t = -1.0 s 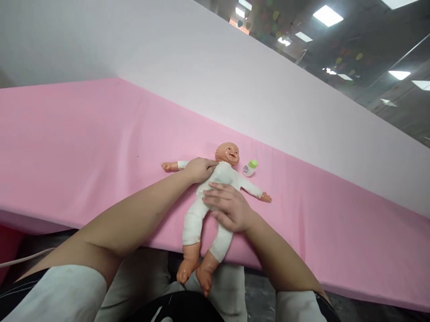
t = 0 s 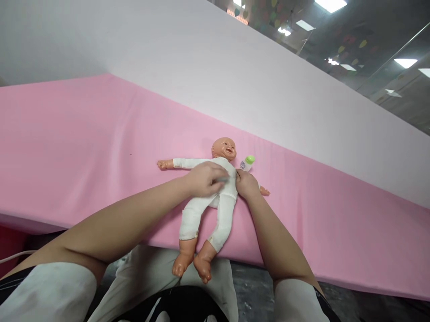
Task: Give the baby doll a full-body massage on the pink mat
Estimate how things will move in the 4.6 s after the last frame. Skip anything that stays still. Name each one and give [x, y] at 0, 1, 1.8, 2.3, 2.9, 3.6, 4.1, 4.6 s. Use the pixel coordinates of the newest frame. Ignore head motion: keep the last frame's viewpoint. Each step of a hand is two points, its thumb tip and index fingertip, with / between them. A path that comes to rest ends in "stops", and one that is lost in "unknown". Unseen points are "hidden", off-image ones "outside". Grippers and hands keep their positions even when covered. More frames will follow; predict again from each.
left hand: [224, 183]/[231, 181] [206, 160]/[211, 161] [205, 166]/[210, 165] [186, 161]/[180, 151] [179, 155]/[175, 140] [178, 148]/[176, 146] [177, 148]/[176, 144] [178, 145]/[178, 146]
right hand: [238, 174]/[233, 174] [227, 178]/[223, 168] [230, 176]/[229, 166] [253, 187]/[255, 181] [263, 178]/[264, 177] [263, 177]/[265, 177] [264, 178]/[263, 175] [264, 175]/[266, 178]

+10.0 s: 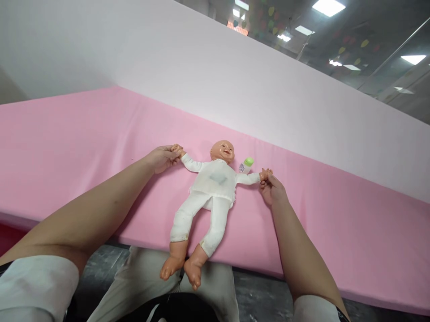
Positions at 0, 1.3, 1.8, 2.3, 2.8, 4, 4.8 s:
left hand: [182, 156]/[182, 151] [188, 158]/[187, 156] [194, 160]/[193, 154] [203, 174]/[206, 166] [187, 158]/[183, 154] [187, 157]/[183, 155] [204, 177]/[209, 169]
right hand: [266, 173]/[263, 173] [255, 175]/[260, 169] [249, 179]/[254, 170] [237, 187]/[235, 176] [254, 178]/[261, 173] [256, 177]/[266, 171] [237, 187]/[236, 175]

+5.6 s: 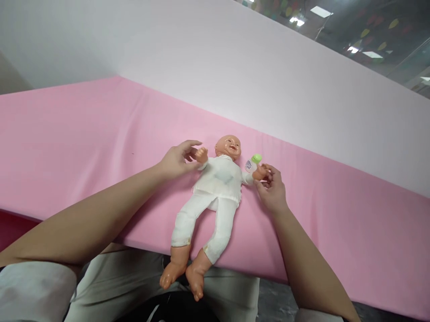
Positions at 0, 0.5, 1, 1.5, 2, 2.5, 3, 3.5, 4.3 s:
left hand: [202, 165]/[201, 145] [205, 171]/[208, 155] [187, 153]/[183, 149] [207, 179]/[211, 171] [197, 157]/[195, 146] [195, 156]/[193, 145] [207, 174]/[209, 165] [182, 148]/[177, 140] [203, 196]/[217, 186]
right hand: [254, 181]/[265, 166] [244, 185]/[245, 174] [265, 174]/[273, 170] [239, 190]/[238, 183] [264, 173]/[273, 164] [263, 175]/[276, 165] [240, 188]/[239, 178] unknown

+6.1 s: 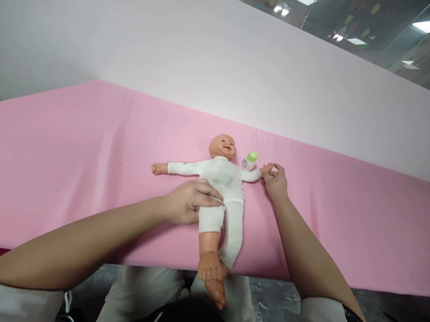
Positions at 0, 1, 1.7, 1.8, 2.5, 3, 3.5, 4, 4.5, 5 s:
left hand: [212, 213]/[226, 208] [212, 220]/[223, 218] [207, 182]/[216, 183] [206, 182]/[216, 182] [212, 223]/[222, 224] [208, 183]/[210, 184] [214, 219]/[223, 216] [214, 207]/[223, 204] [208, 183]/[208, 183] [212, 220]/[221, 217]
right hand: [263, 170]/[273, 164] [264, 169]/[271, 165] [237, 179]/[232, 172] [238, 179]/[233, 172] [260, 171]/[271, 162] [236, 180]/[230, 172] [262, 167]/[270, 159] [261, 166]/[268, 164] [234, 182]/[233, 170] [262, 167]/[264, 163]

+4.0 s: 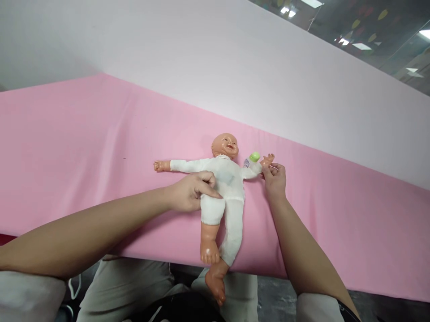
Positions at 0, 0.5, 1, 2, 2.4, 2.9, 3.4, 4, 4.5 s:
baby doll in white outfit: [222, 189] [222, 189] [222, 189] [222, 189] [221, 189] [223, 189] [222, 189] [221, 190] [214, 185]
left hand: [215, 205]/[224, 202] [209, 181]/[210, 181] [213, 217]/[222, 214] [211, 187]/[210, 190] [215, 215]/[222, 216] [204, 181]/[210, 183] [211, 201]/[221, 199] [198, 223]/[217, 225] [209, 179]/[209, 167]
right hand: [262, 166]/[269, 164] [235, 181]/[235, 169] [263, 167]/[265, 163] [245, 173]/[248, 161] [259, 171]/[269, 166] [243, 175]/[242, 164] [254, 170]/[261, 161] [261, 173]/[266, 164] [234, 195]/[225, 184]

